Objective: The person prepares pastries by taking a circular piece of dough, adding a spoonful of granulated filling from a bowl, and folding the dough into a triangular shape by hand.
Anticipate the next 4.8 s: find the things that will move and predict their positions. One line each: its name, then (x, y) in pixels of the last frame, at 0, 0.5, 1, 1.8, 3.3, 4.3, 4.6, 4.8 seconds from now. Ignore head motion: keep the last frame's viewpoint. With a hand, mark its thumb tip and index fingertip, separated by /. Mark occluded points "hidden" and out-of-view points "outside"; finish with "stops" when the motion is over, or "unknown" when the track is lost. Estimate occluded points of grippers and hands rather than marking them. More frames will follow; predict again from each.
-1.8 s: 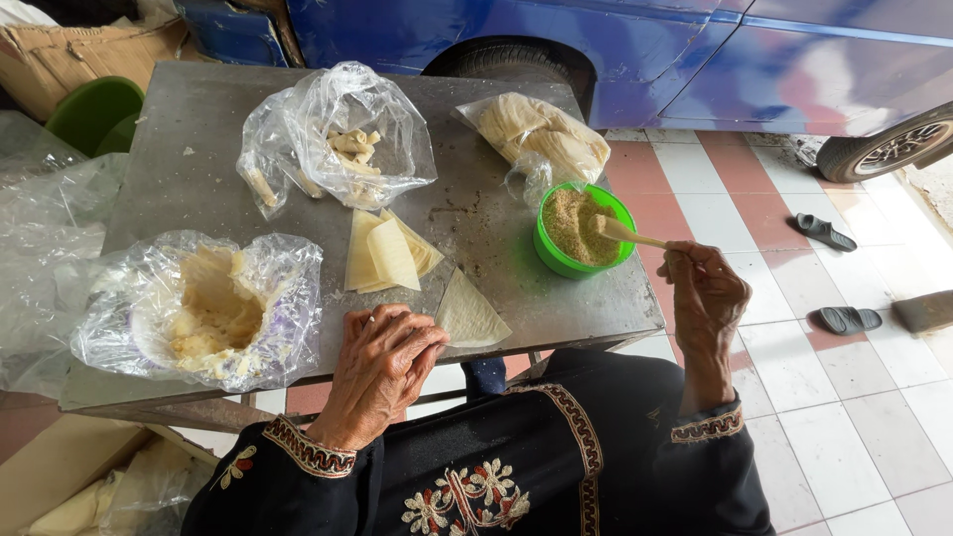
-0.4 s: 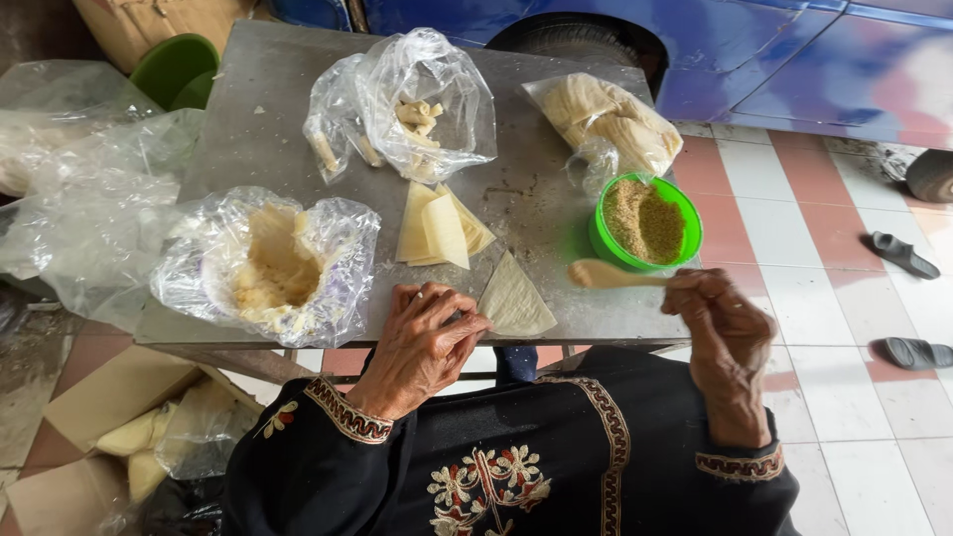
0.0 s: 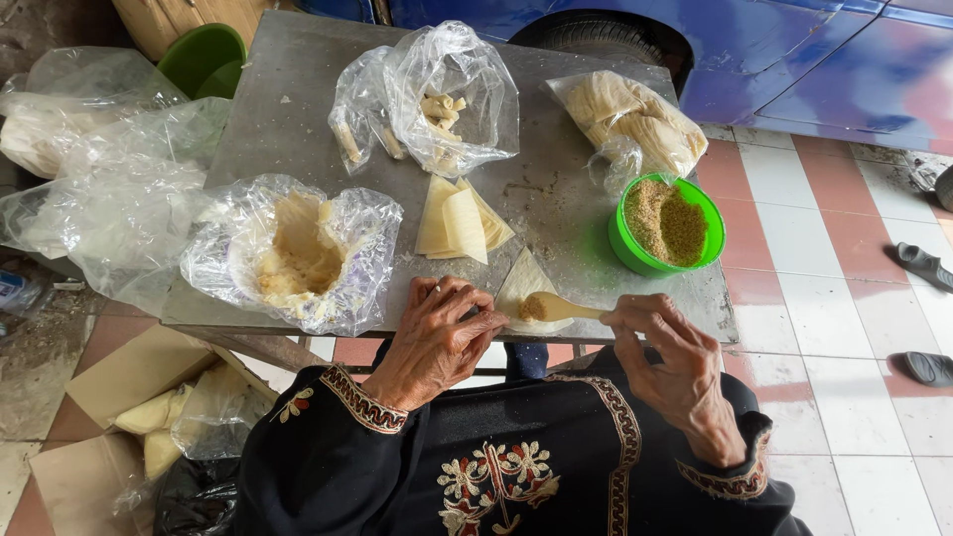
small cream plastic spoon: (569, 308) (594, 301) (695, 244) (697, 255) stops
left hand: (492, 332)/(502, 322) (488, 336)/(509, 318) (485, 332)/(504, 315) (487, 334)/(506, 319) (503, 345)/(524, 300) (511, 334)/(511, 306) (509, 308)/(514, 296) (508, 306)/(515, 291)
right hand: (620, 322)/(614, 317) (637, 337)/(628, 336) (707, 275)/(713, 259) (576, 333)/(573, 318) (540, 332)/(532, 308) (542, 320)/(537, 301) (539, 307)/(540, 293) (538, 303)/(538, 291)

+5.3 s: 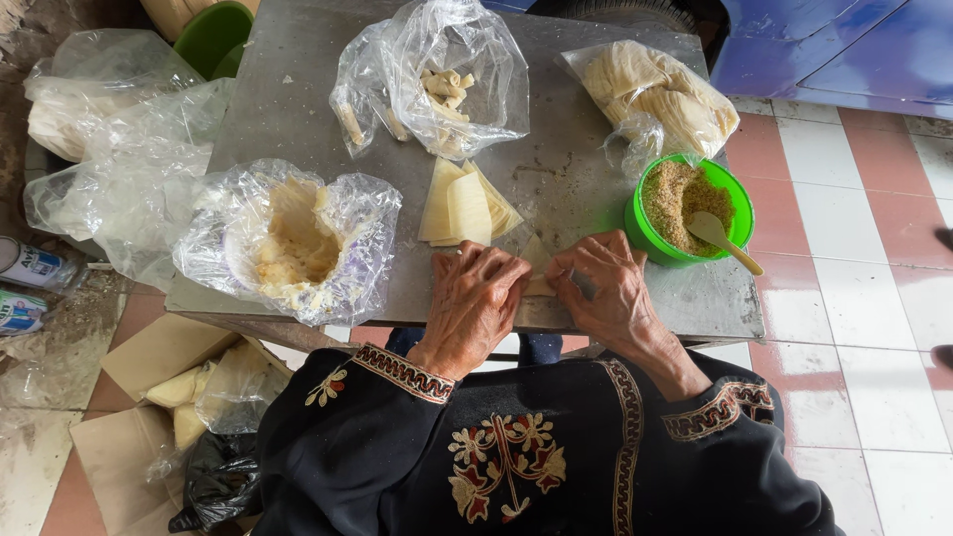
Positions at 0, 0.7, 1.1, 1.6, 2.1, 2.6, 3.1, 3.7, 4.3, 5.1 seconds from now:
triangular pastry wrapper: (538, 274) (536, 271) (534, 274) (534, 264) (531, 262) (532, 257) (533, 259) (535, 259) (537, 249) (528, 243)
left hand: (523, 285)/(524, 276) (527, 295)/(527, 282) (524, 280)/(516, 275) (531, 292)/(525, 280) (528, 296)/(524, 272) (523, 284)/(523, 265) (522, 283)/(523, 263) (512, 278)/(523, 258) (520, 275)/(519, 247) (514, 270)/(517, 223)
right hand: (552, 282)/(552, 273) (545, 284)/(544, 270) (545, 288)/(543, 275) (554, 290)/(545, 277) (546, 284)/(539, 271) (550, 274)/(540, 259) (548, 280)/(535, 257) (550, 269)/(539, 247) (556, 266)/(545, 241) (541, 249)/(537, 234)

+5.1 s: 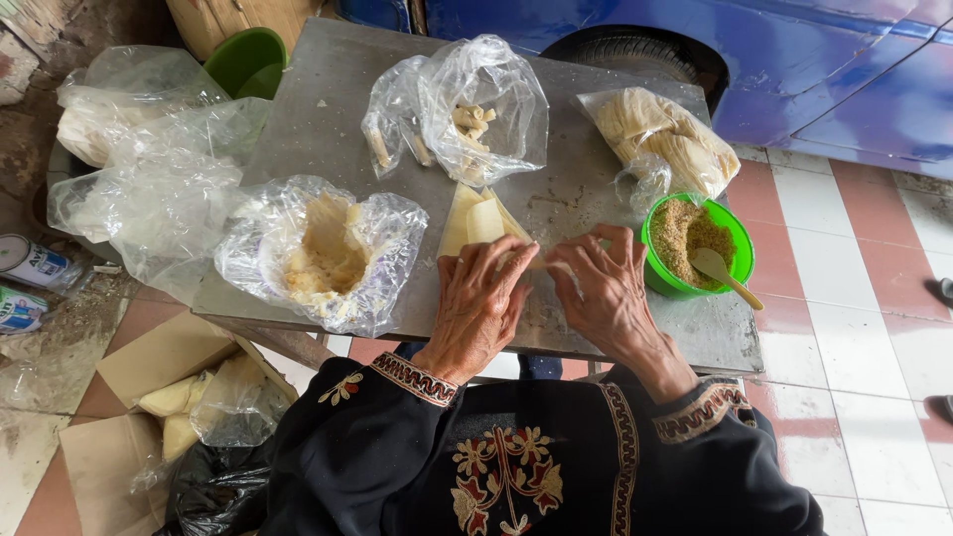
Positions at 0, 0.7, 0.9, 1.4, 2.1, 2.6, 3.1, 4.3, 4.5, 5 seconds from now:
triangular pastry wrapper: (541, 265) (491, 120) (468, 110) hidden hidden hidden hidden hidden hidden hidden
triangular pastry wrapper: (482, 220) (482, 220) (482, 220) (505, 255) (533, 299) (540, 307) (518, 327) (566, 248) (538, 275) (526, 326)
left hand: (525, 289)/(532, 245) (460, 276)/(452, 228) (452, 278)/(443, 225) (502, 308)/(460, 234) (520, 296)/(517, 262) (513, 297)/(529, 257) (478, 324)/(493, 326) (496, 288)/(487, 241) (507, 315)/(518, 280) (515, 344)/(510, 296)
right hand: (552, 272)/(549, 257) (505, 126)/(510, 115) (495, 174)/(512, 160) (544, 246)/(528, 246) (562, 299)/(561, 297) (561, 321)/(569, 307) (554, 328)/(561, 287) (599, 282)/(596, 273) (542, 317)/(538, 302) (394, 302)/(355, 268)

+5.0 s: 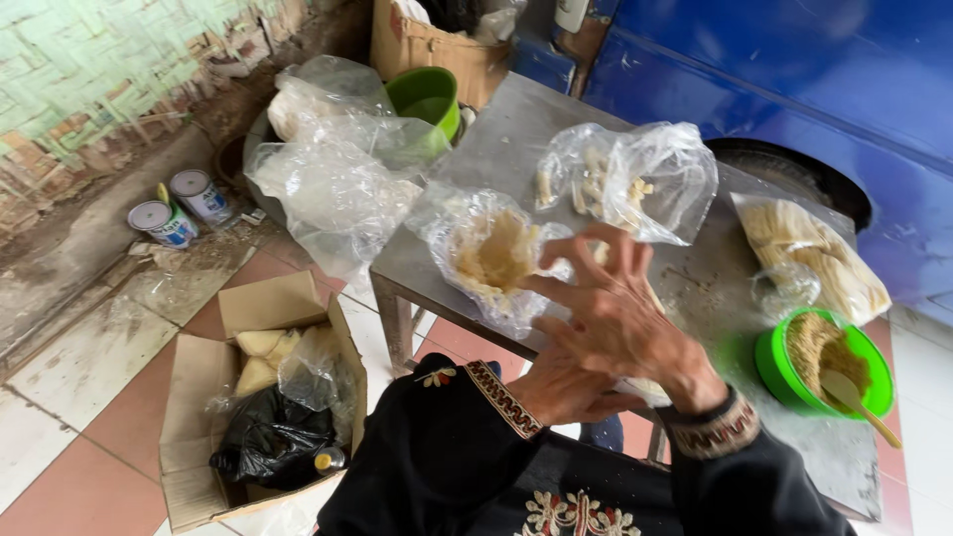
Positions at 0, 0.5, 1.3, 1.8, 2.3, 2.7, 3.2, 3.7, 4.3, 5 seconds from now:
triangular pastry wrapper: (646, 392) hidden hidden hidden (666, 385) (666, 385) (669, 382) (665, 381) (662, 382) (667, 374)
plastic-lined bowl of paste: (493, 256) (491, 252) (505, 251) (518, 251) (525, 260) (542, 264) stops
left hand: (636, 405)/(642, 357) (626, 405)/(635, 366) (623, 403)/(641, 362) (622, 407)/(640, 370) (627, 419)/(606, 395) (640, 403)/(641, 389) (649, 405)/(652, 387) stops
right hand: (548, 329)/(526, 289) (515, 315)/(503, 294) (512, 331)/(521, 291) (517, 326)/(540, 274) (544, 342)/(551, 280) (690, 379)/(681, 354) (707, 386)/(686, 344) (698, 382)/(688, 343) (695, 379)/(677, 347) (711, 407)/(683, 364)

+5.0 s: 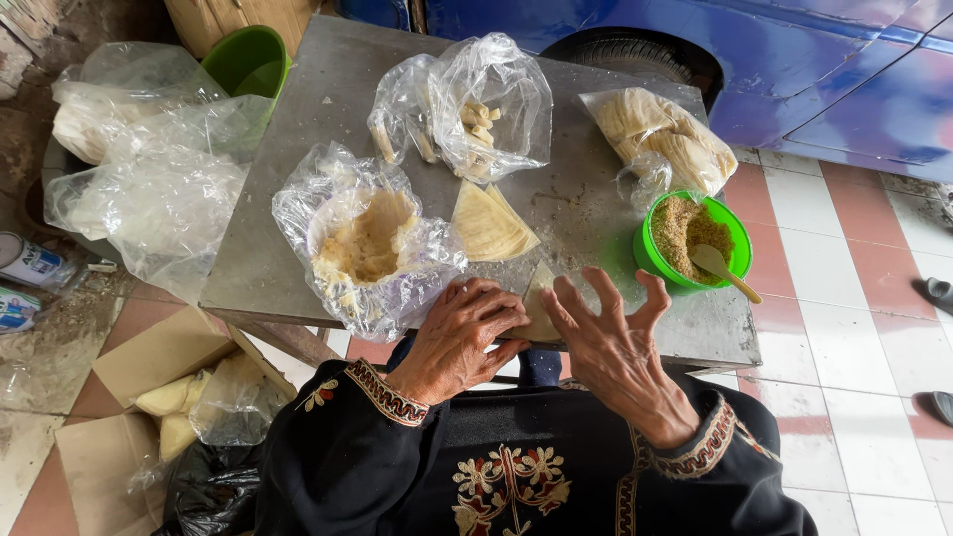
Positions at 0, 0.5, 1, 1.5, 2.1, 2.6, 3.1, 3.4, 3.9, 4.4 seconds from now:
small cream plastic spoon: (722, 271) (722, 271) (713, 257) (726, 259) (585, 311) (585, 321) (706, 262) stops
right hand: (585, 324)/(547, 293) (722, 297)/(773, 261) (750, 262)/(740, 260) (786, 271)/(763, 266) (638, 312)/(623, 308) (617, 361)/(608, 345) (685, 289)/(701, 266) (621, 324)/(616, 316) (578, 333)/(573, 315) (559, 331)/(559, 315)

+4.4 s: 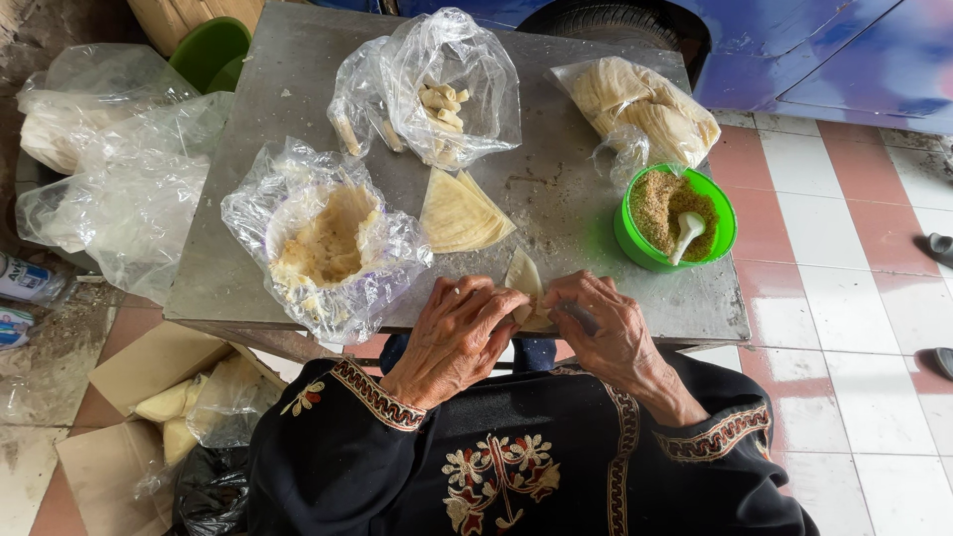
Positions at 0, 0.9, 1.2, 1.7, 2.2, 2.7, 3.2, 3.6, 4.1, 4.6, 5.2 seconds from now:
left hand: (510, 327)/(521, 299) (515, 324)/(515, 306) (520, 335)/(514, 308) (515, 298)/(515, 288) (506, 295)/(512, 284) (509, 314)/(510, 287) (507, 304)/(511, 291) (506, 304)/(510, 290) (506, 304)/(509, 287) (510, 295)/(506, 288) (508, 297)/(511, 281)
right hand: (551, 317)/(549, 301) (538, 343)/(537, 300) (538, 320)/(534, 304) (536, 290)/(535, 277) (530, 290)/(539, 266) (540, 296)/(529, 281) (530, 304)/(523, 282) (533, 296)/(530, 286) (530, 297)/(526, 281) (528, 289)/(523, 281) (530, 287)/(527, 278)

